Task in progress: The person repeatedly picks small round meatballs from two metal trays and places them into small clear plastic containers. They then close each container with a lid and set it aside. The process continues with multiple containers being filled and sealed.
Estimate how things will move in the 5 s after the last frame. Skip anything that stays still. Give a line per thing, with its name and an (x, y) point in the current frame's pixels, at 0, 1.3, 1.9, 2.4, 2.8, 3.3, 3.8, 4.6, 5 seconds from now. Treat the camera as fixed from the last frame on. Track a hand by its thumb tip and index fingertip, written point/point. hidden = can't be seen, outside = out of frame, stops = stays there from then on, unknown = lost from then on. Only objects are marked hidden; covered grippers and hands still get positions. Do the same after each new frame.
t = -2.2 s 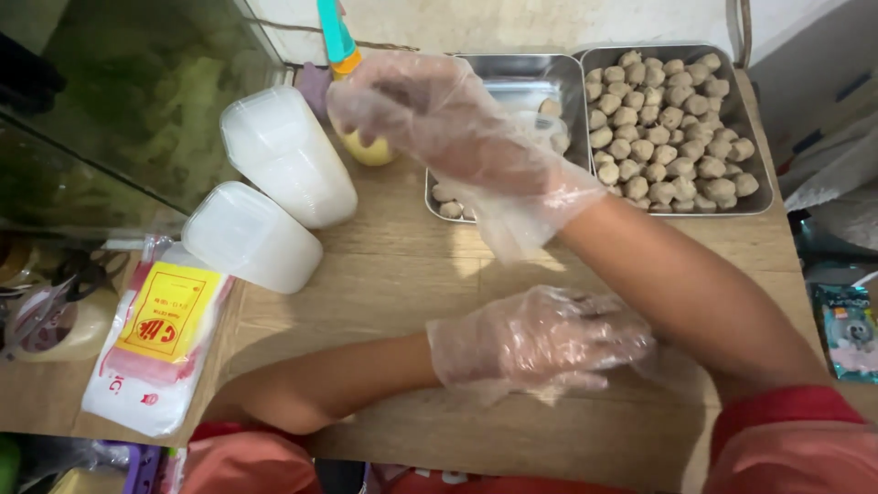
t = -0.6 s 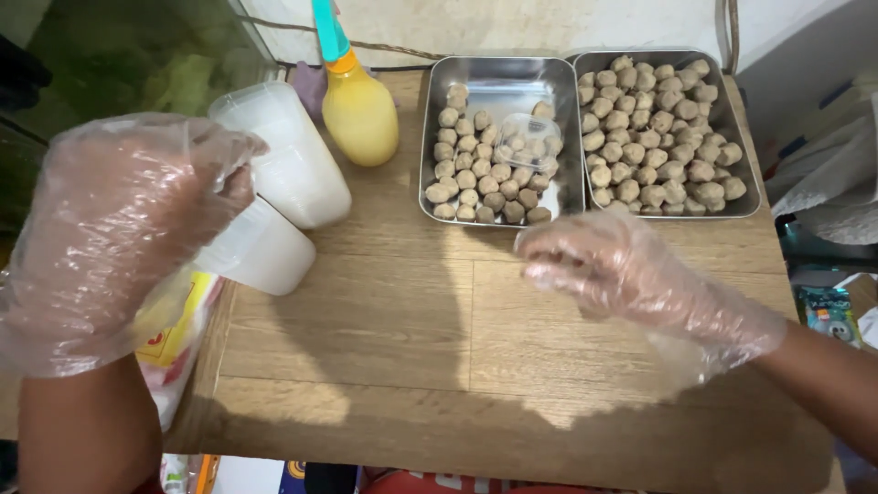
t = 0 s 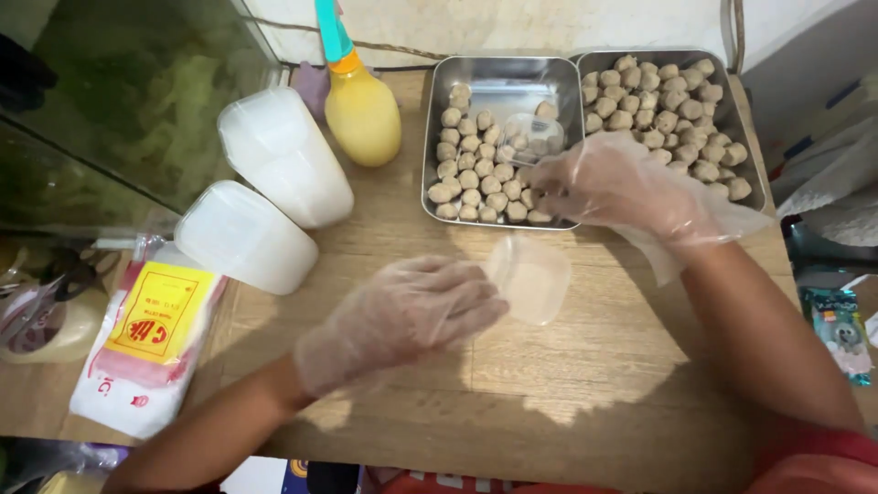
small clear plastic container: (528, 279) (513, 270) stops
clear plastic lid: (532, 139) (532, 139) (532, 139) (532, 139) (532, 139) (532, 139) (532, 139) (525, 124) (527, 214)
round meatball: (540, 213) (520, 282) stops
round meatball: hidden (535, 208) (504, 258) stops
round meatball: hidden hidden hidden (528, 195) (526, 261) (526, 261) (526, 261) (526, 261) hidden
left hand: (458, 301)/(495, 300) (481, 301)/(485, 298) (482, 296)/(488, 296) (485, 298)/(492, 294) (484, 295)/(492, 293) (485, 296)/(493, 291) (485, 296)/(491, 290) (490, 291)/(494, 281) (487, 289)/(478, 285)
right hand: (545, 201)/(536, 183) (528, 218)/(546, 207) (512, 230)/(504, 211) (517, 240)/(505, 227) (529, 235)/(509, 225) (508, 200)/(515, 184) (529, 220)/(510, 192) (525, 158)/(500, 114) (512, 248)/(516, 192)

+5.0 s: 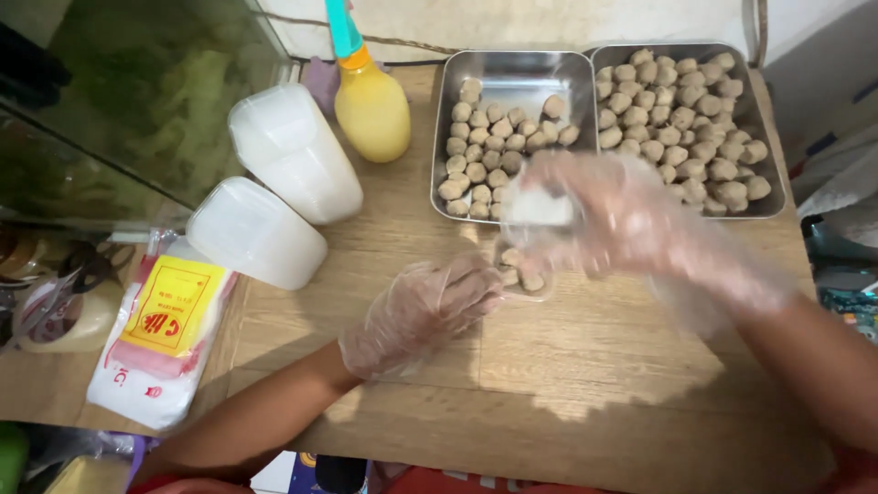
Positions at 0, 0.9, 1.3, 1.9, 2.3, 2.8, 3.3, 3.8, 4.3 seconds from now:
small clear plastic container: (524, 270) (536, 274) (539, 276) (698, 383) (813, 425) hidden hidden hidden hidden
clear plastic lid: (539, 215) (537, 264) (539, 269) (698, 378) (813, 420) hidden hidden hidden hidden
small clear plastic container: hidden hidden hidden hidden hidden (279, 118) (268, 116) (297, 104) (471, 313)
left hand: (497, 290)/(488, 285) (502, 308)/(512, 248) (514, 316)/(522, 261) (641, 391)/(683, 355) (485, 336)/(524, 298) (283, 179)/(284, 186) (278, 164)/(252, 200) (295, 170)/(319, 163) (378, 348)/(456, 341)
right hand: (523, 248)/(527, 193) (523, 311)/(526, 262) (558, 314)/(525, 265) (354, 154)/(344, 144) (457, 171)/(444, 161) (526, 253)/(503, 231) (538, 255)/(514, 228) (566, 208)/(552, 183) (637, 142)/(651, 135)

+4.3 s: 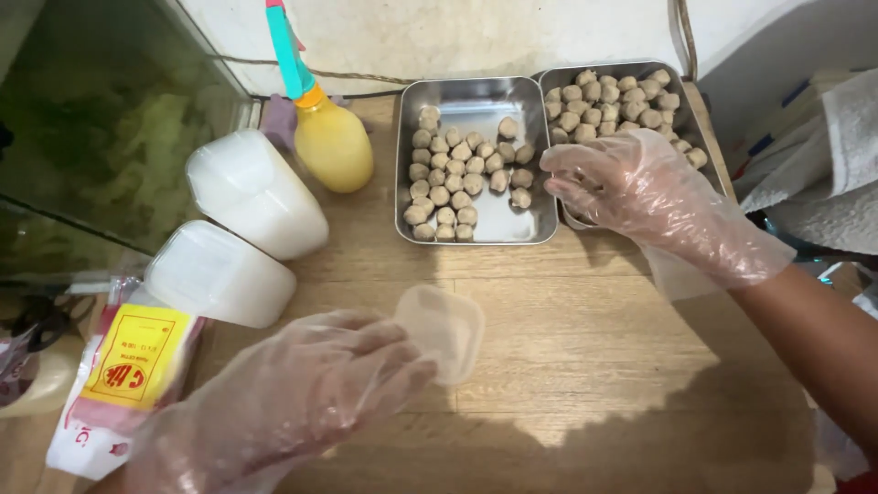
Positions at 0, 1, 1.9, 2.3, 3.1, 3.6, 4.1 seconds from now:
small clear plastic container: (439, 333) (487, 311) (476, 277) (481, 283) stops
round meatball: (520, 198) (522, 199) (489, 212) (485, 294) stops
round meatball: hidden hidden hidden hidden (485, 260) (500, 274) (500, 274)
round meatball: hidden hidden hidden hidden hidden (510, 179) (490, 252)
left hand: (350, 378)/(425, 364) (457, 333)/(472, 339) (459, 313)/(480, 308) (456, 307)/(478, 302) (449, 307)/(472, 302) (460, 307)/(471, 308) (464, 309)/(473, 309)
right hand: (583, 157)/(596, 149) (522, 208)/(503, 166) (509, 222)/(504, 211) (474, 246)/(451, 228) (484, 261)/(470, 252) (505, 205)/(502, 173) (502, 250)/(489, 230)

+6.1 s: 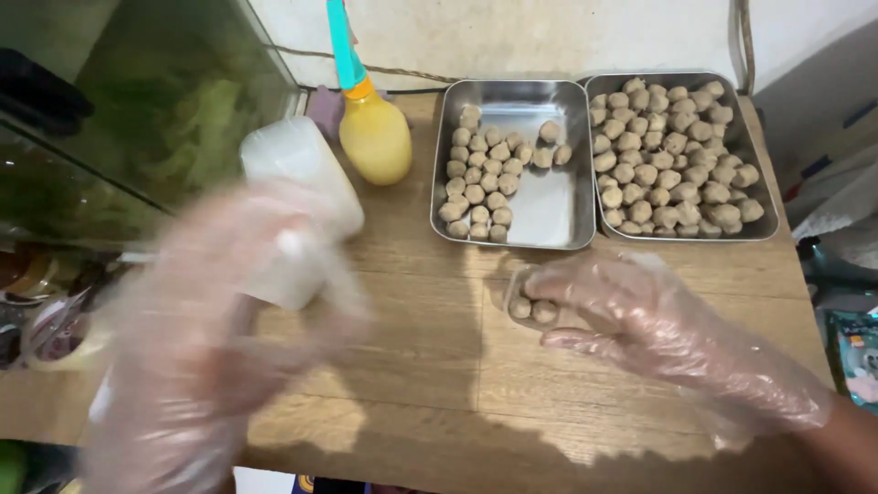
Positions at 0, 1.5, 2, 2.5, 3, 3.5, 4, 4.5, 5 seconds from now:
small clear plastic container: (538, 298) (571, 313) (681, 414) hidden hidden hidden hidden hidden hidden
small clear plastic container: hidden hidden hidden hidden (283, 146) (278, 149) (252, 101) (519, 339) (530, 332)
left hand: (366, 280)/(349, 239) (558, 309)/(572, 295) (616, 433)/(657, 387) (386, 197)/(376, 210) (287, 192)/(282, 197) (290, 198)/(261, 214) (255, 171)/(249, 145) (495, 361)/(500, 369) (462, 254)/(491, 254)
right hand: (545, 328)/(533, 283) (457, 253)/(445, 199) (358, 179)/(358, 185) (509, 228)/(495, 226) (522, 309)/(512, 288) (555, 204)/(531, 181) (554, 181)/(525, 166) (484, 117)/(476, 112) (453, 122)/(444, 125)

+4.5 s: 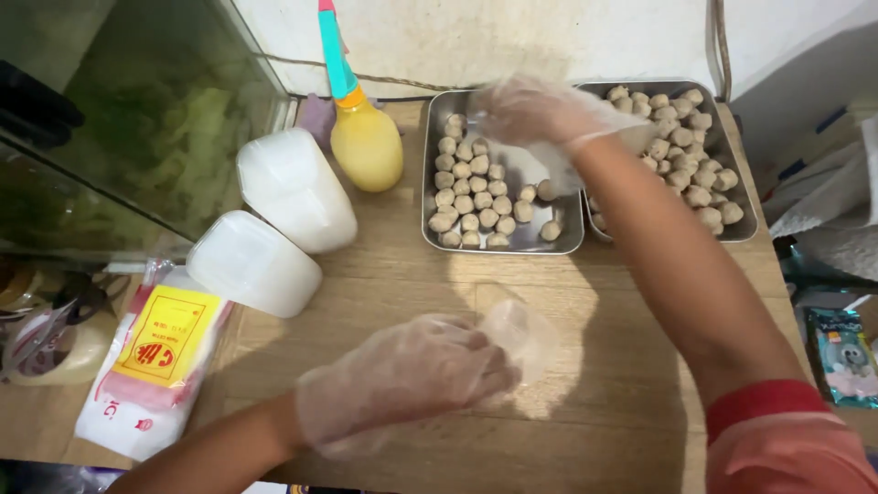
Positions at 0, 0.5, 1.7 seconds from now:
left hand: (492, 365)/(497, 373) (458, 260)/(487, 260) (432, 245)/(461, 246)
right hand: (478, 125)/(469, 120) (446, 130)/(437, 132) (517, 200)/(488, 171)

